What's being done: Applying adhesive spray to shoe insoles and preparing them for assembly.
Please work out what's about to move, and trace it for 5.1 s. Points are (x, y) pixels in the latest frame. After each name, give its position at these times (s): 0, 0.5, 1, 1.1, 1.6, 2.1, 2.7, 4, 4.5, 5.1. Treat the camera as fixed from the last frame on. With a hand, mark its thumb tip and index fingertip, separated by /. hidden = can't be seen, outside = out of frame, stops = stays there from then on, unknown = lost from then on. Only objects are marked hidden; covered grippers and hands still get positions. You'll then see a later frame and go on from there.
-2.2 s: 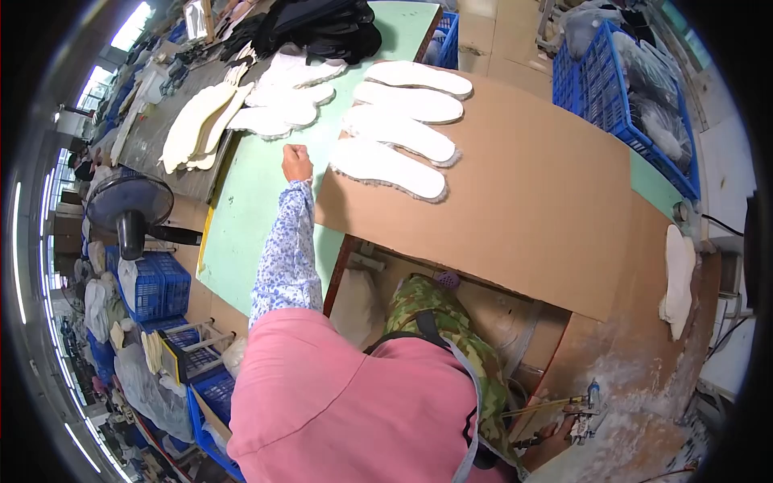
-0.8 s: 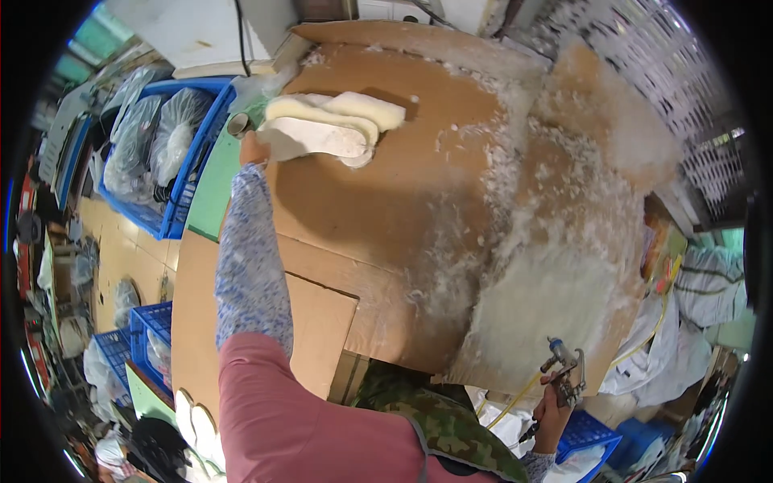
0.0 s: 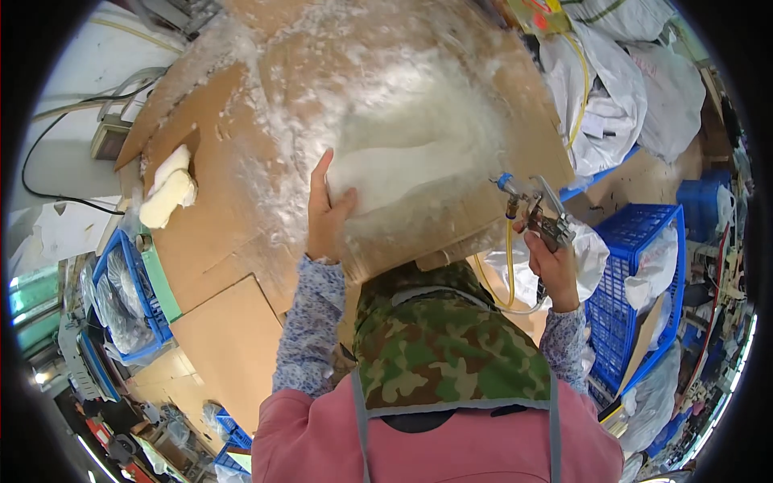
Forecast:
metal spray gun with blue nozzle: (540, 211) (533, 189) (527, 125) (521, 124) stops
white fleece insole: (393, 171) (406, 191) (421, 183) (422, 183) (405, 186) (398, 178) (436, 352) (273, 352) (228, 363) (186, 385)
left hand: (355, 195)/(337, 156) (412, 203)/(421, 187) (442, 171)/(443, 165) (440, 175)/(441, 167) (432, 165)/(436, 147) (420, 160)/(415, 136) (411, 269)/(403, 248) (270, 276)/(266, 255) (257, 290)/(241, 283) (237, 306)/(220, 309)
right hand: (528, 232)/(520, 225) (525, 217)/(518, 212) (521, 141)/(531, 141) (524, 146)/(539, 140) (448, 172)/(452, 165) (458, 161)/(457, 158) (447, 270)/(464, 253) (331, 260)/(340, 249) (261, 268)/(259, 259) (228, 314)/(217, 308)

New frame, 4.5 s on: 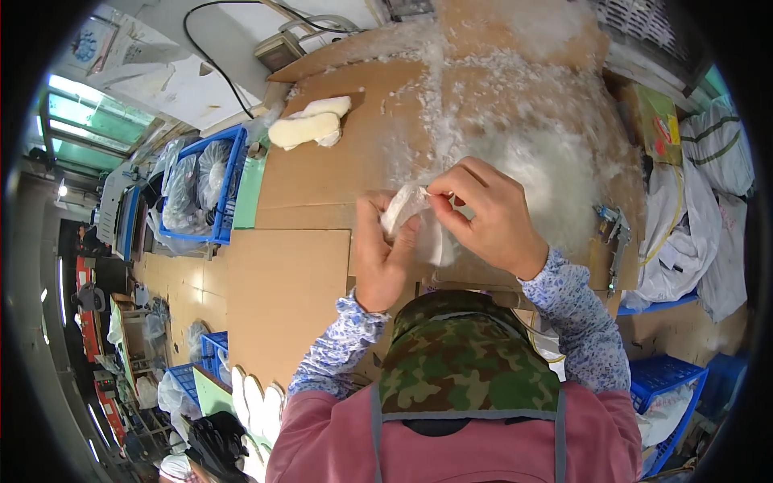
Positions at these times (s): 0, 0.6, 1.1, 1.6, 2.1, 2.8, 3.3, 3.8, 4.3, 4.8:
white fleece insole: (417, 221) (381, 209) (382, 210) (400, 191) (417, 200) (445, 237) (443, 237) (458, 265) (434, 258) (434, 246)
left hand: (412, 216)/(399, 205) (391, 216)/(373, 210) (389, 220)/(374, 203) (401, 207)/(394, 195) (400, 194)/(400, 187) (415, 209)/(424, 201) (420, 227)/(421, 226) (435, 231)/(441, 226) (407, 237)/(405, 238) (403, 228)/(410, 224)
right hand: (435, 199)/(444, 190) (396, 210)/(399, 197) (396, 221)/(396, 215) (410, 199)/(413, 187) (418, 198)/(428, 188) (442, 196)/(440, 197) (444, 224)/(462, 218) (470, 209)/(483, 226) (527, 164)/(529, 183) (434, 220)/(430, 209)

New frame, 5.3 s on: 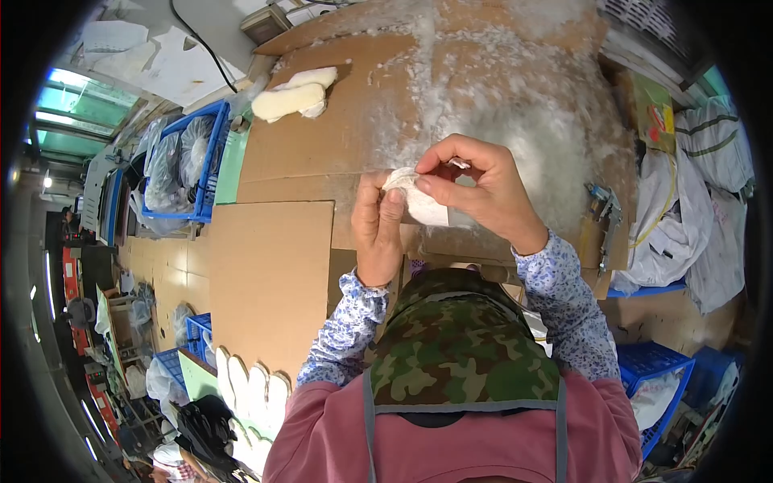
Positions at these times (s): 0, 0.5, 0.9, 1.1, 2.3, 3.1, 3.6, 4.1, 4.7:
white fleece insole: (425, 204) (438, 210) (448, 211) (451, 210) (461, 205) (459, 206) (464, 206) (466, 211) (487, 160)
left hand: (395, 191)/(400, 177) (411, 193)/(415, 178) (422, 194)/(425, 177) (423, 192)/(426, 177) (437, 190)/(438, 176) (432, 186)/(434, 178) (451, 187)/(444, 179) (444, 184)/(441, 174) (453, 182)/(461, 155)
right hand: (425, 183)/(423, 172) (444, 189)/(435, 177) (454, 186)/(442, 174) (457, 182)/(444, 170) (460, 182)/(446, 167) (457, 184)/(450, 169) (464, 188)/(455, 171) (468, 177)/(450, 166) (529, 141)/(528, 132)

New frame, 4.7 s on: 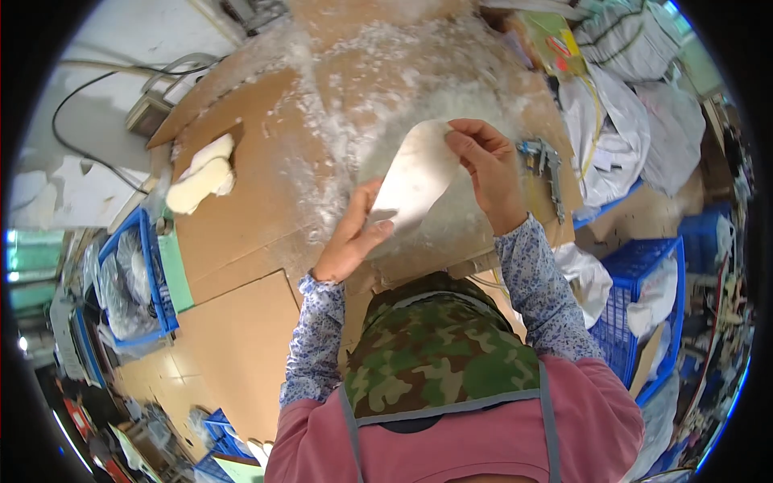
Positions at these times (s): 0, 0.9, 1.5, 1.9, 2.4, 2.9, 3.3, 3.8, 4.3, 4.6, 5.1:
metal spray gun with blue nozzle: (546, 157) (546, 157) (555, 154) (554, 194) (537, 207) (495, 223) (507, 211) (511, 213) (516, 216) (507, 222) (436, 244)
white fleece insole: (413, 179) (412, 206) (423, 198) (411, 208) (407, 207) (413, 201) (413, 201) (413, 201) (413, 201) (413, 201) (414, 208)
left hand: (389, 218)/(385, 184) (457, 202)/(470, 185) (403, 194)/(403, 195) (460, 201)/(468, 180) (444, 203)/(447, 192) (422, 234)/(428, 214) (419, 235)/(428, 216) (419, 234)/(428, 214) (417, 235)/(428, 214) (395, 237)/(404, 215) (356, 246)/(348, 235)
right hand: (449, 144)/(444, 133) (551, 156)/(556, 146) (553, 190)/(557, 178) (546, 236)/(549, 249) (535, 250)/(532, 241) (504, 257)/(506, 237) (512, 248)/(516, 231) (516, 250)/(520, 240) (517, 252)/(522, 244) (512, 258)/(516, 248) (462, 279)/(461, 258)

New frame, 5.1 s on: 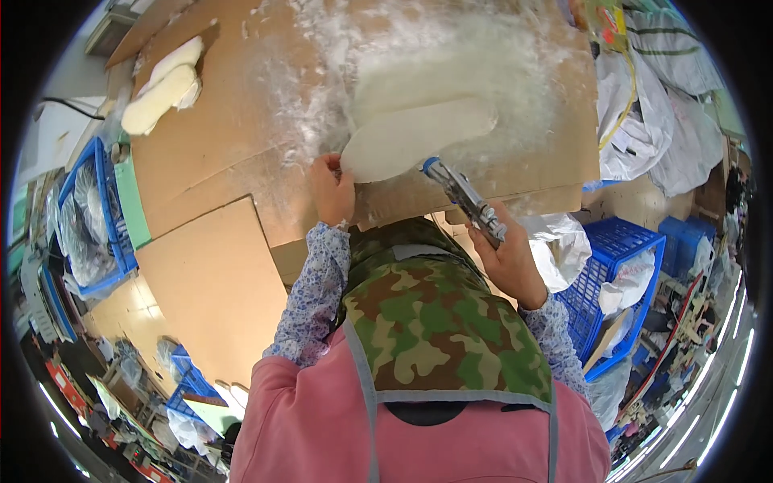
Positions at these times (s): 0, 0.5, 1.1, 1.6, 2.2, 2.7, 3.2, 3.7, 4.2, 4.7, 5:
metal spray gun with blue nozzle: (459, 193) (415, 214) (471, 175) (417, 210) (483, 173) (487, 176) (476, 183) (574, 148) (575, 133) (514, 95) (431, 116)
white fleece insole: (415, 135) (418, 134) (416, 134) (416, 134) (417, 135) (416, 135) (417, 134) (439, 134) (249, 248) (264, 399) (325, 402)
left hand: (341, 171)/(332, 158) (346, 183)/(344, 154) (344, 187)/(344, 155) (346, 191)/(345, 155) (348, 177)/(345, 154) (346, 174)/(344, 153) (349, 171)/(344, 150) (352, 167)/(348, 147) (246, 247)/(225, 224) (285, 391)/(272, 386) (345, 412)/(333, 408)
right hand: (473, 234)/(476, 209) (440, 244)/(437, 221) (480, 215)/(483, 195) (442, 241)/(441, 218) (491, 210)/(494, 192) (493, 211)/(496, 196) (486, 217)/(490, 197) (563, 176)/(553, 175) (575, 155)/(557, 149) (534, 133)/(512, 121) (454, 149)/(438, 141)

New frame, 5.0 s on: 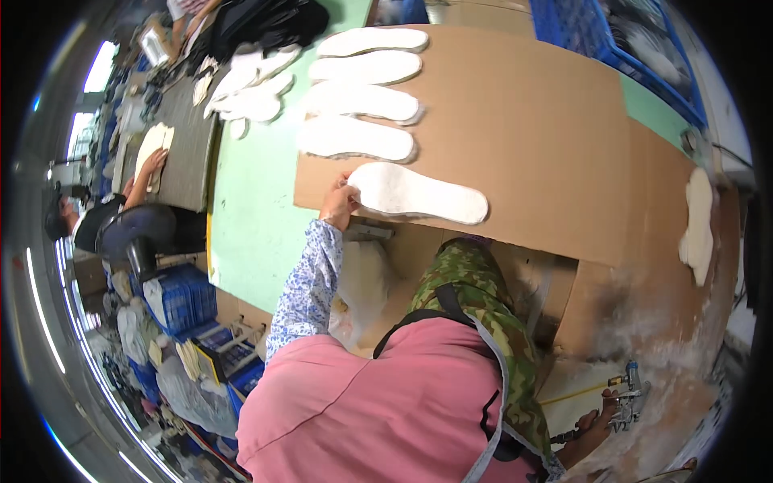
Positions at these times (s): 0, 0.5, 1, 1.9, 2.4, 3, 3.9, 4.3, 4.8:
metal spray gun with blue nozzle: (628, 398) (623, 388) (598, 401) (551, 430) (514, 460) (539, 430) (538, 449) (545, 427) (539, 442)
white fleece insole: (417, 196) (343, 176) (391, 164) hidden hidden hidden hidden hidden hidden
cream fleece insole: (698, 226) (698, 226) (698, 226) (677, 242) (593, 380) (575, 389) stops
left hand: (356, 191)/(359, 173) (279, 178)/(272, 166) (595, 158)/(588, 158) (693, 235)/(704, 243) (579, 405)/(586, 411) (579, 348)/(594, 354) (585, 350)/(592, 360) (555, 385)/(563, 396) (553, 382)/(562, 394)
right hand: (615, 404)/(612, 393) (609, 392)/(605, 383) (585, 407)/(582, 397) (544, 427)/(543, 419) (505, 455)/(510, 451) (525, 430)/(529, 430) (529, 441)/(531, 440) (533, 429)/(536, 430) (528, 439)/(530, 441)

